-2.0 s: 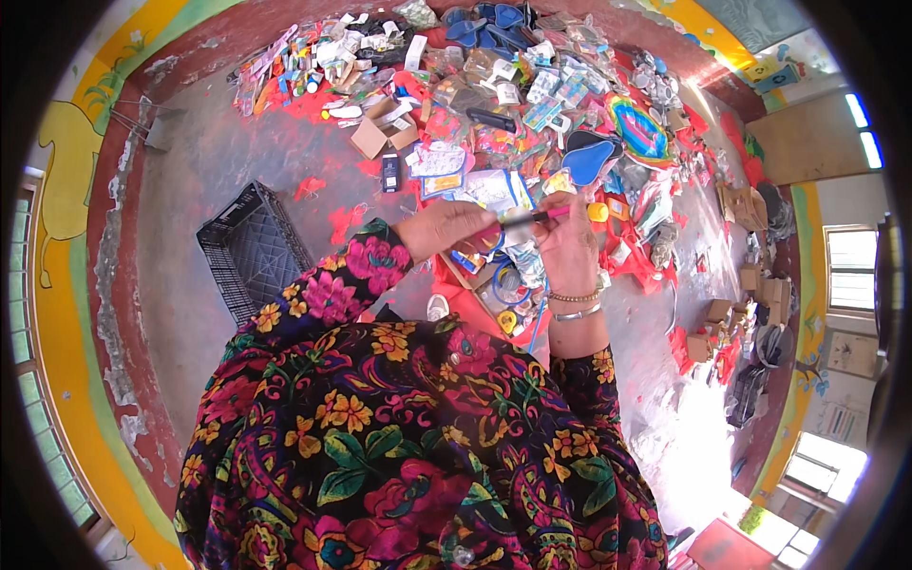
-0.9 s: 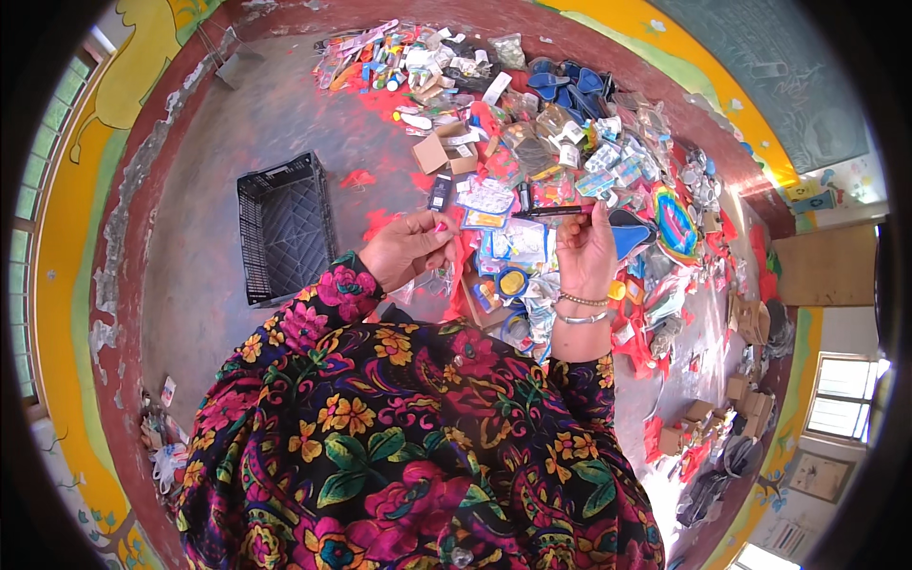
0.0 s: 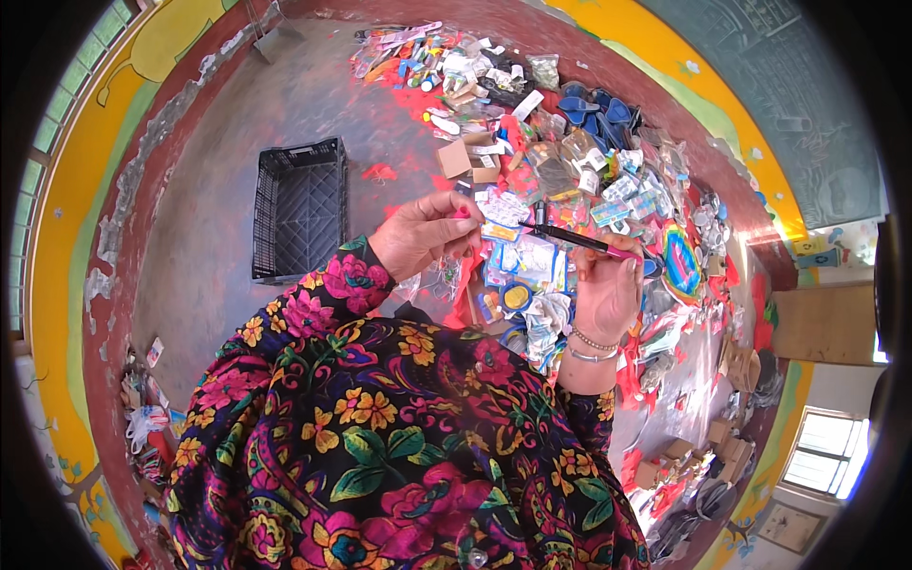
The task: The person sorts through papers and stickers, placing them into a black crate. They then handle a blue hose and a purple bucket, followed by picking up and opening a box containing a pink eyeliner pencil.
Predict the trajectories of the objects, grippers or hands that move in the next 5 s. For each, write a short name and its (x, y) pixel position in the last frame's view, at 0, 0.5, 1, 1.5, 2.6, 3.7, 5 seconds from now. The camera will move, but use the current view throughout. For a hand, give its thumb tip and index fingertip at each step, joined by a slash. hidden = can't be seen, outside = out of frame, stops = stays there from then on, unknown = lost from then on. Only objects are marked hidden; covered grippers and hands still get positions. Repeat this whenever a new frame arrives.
black and pink eyeliner pencil: (580, 241) (571, 246) (566, 255) (542, 258) (515, 277) (523, 270) (508, 277)
pink eyeliner cap: (463, 214) (463, 231) (474, 237) (479, 243) (500, 268) (475, 258) hidden
left hand: (466, 217)/(477, 220) (471, 243)/(474, 228) (481, 249)/(488, 240) (483, 255)/(492, 245) (505, 285)/(519, 267) (462, 262)/(475, 251) (458, 271)/(471, 258)
right hand: (638, 264)/(618, 241) (631, 266)/(610, 244) (630, 277)/(608, 254) (584, 268)/(571, 253) (535, 288)/(528, 277) (553, 270)/(544, 279) (522, 293)/(523, 291)

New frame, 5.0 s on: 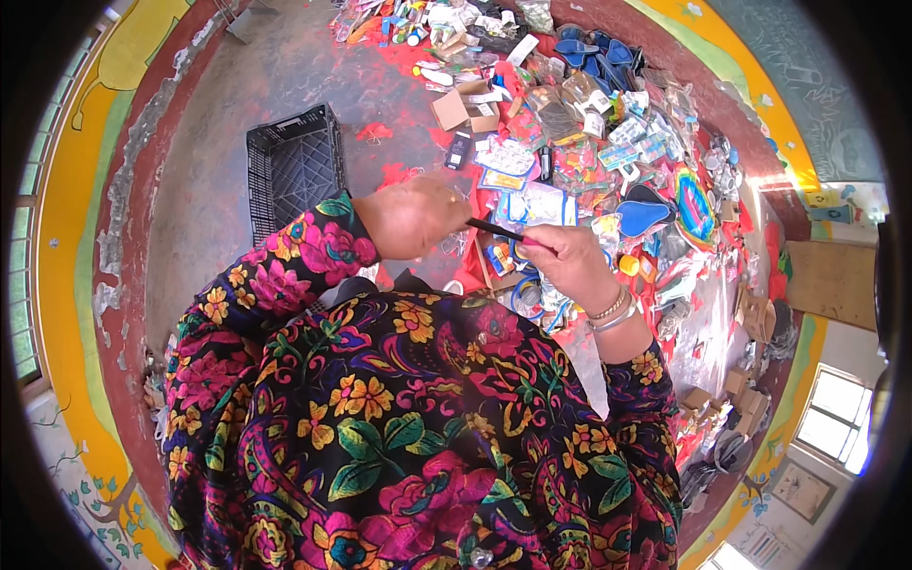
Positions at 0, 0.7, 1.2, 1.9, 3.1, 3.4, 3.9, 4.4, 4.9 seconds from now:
black and pink eyeliner pencil: (506, 234) (450, 173) (440, 144) (476, 211) (476, 192) (477, 191) (501, 203) (523, 215) (543, 227)
pink eyeliner cap: hidden (558, 218) (509, 241) hidden hidden (539, 269) hidden hidden hidden
left hand: (450, 232)/(463, 216) (433, 195)/(454, 202) (450, 148)/(468, 151) (465, 213)/(486, 216) (463, 197)/(473, 190) (460, 181)/(469, 174) (486, 280)/(513, 273) (491, 278)/(518, 272) (408, 141)/(487, 130)
right hand: (523, 250)/(525, 248) (541, 219)/(541, 218) (504, 189)/(477, 217) (501, 260)/(487, 263) (527, 234)/(517, 243) (538, 228)/(522, 237) (528, 241)/(508, 248) (524, 248)/(514, 243) (584, 243)/(588, 228)

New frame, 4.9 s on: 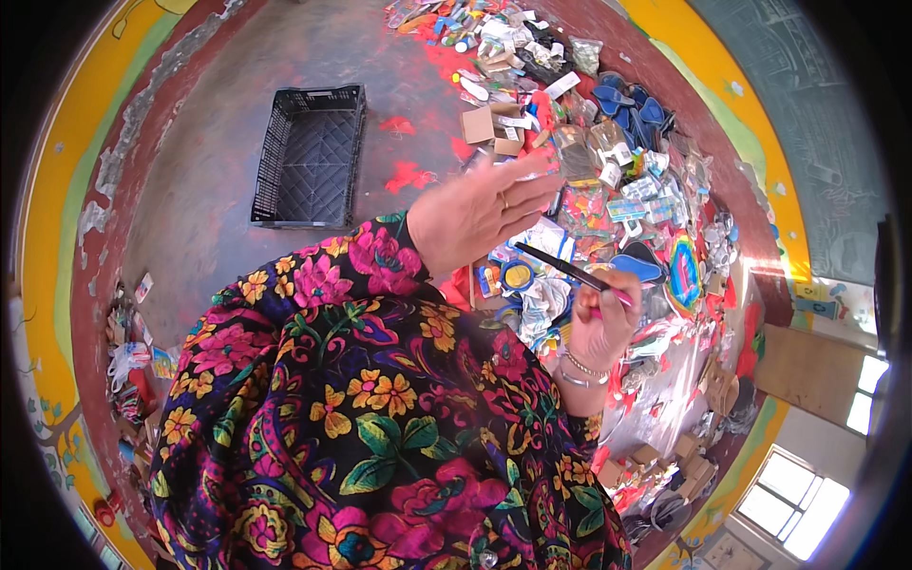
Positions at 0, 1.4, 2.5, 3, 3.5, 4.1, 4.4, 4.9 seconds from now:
black and pink eyeliner pencil: (573, 272) (573, 242) (487, 201) (483, 208) (477, 230) (506, 238) (513, 250) (475, 235)
pink eyeliner cap: hidden (595, 304) (552, 273) (551, 256) (563, 247) (567, 249) (582, 264) (567, 256)
left hand: (483, 160)/(551, 171) (502, 187)/(541, 182) (470, 185)/(483, 190) (464, 195)/(477, 199) (492, 204)/(510, 214) (501, 248)/(515, 238) (506, 259)/(530, 244) (473, 244)/(488, 236)
right hand: (606, 295)/(611, 283) (607, 267)/(606, 256) (560, 262)/(557, 241) (568, 257)/(565, 238) (573, 264)/(568, 236) (577, 262)/(574, 244) (585, 274)/(586, 259) (516, 318)/(509, 301)

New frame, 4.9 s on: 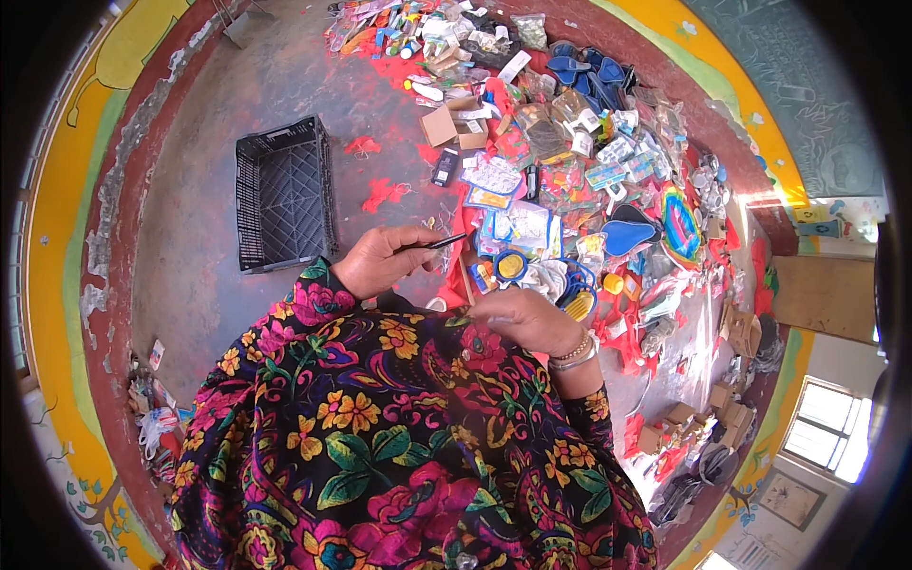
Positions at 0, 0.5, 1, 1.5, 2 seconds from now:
black and pink eyeliner pencil: (428, 247) (449, 259) (441, 277) (444, 285) (443, 303)
pink eyeliner cap: (520, 247) (506, 243) (469, 277) (470, 288) hidden
left hand: (427, 257)/(441, 244) (439, 266)/(454, 255) (441, 285)/(449, 269) (445, 296)/(449, 284) (432, 308)/(435, 305)
right hand: (488, 320)/(477, 304) (515, 243)/(513, 232) (470, 282)/(466, 275) (467, 290)/(462, 281) (468, 316)/(469, 302)

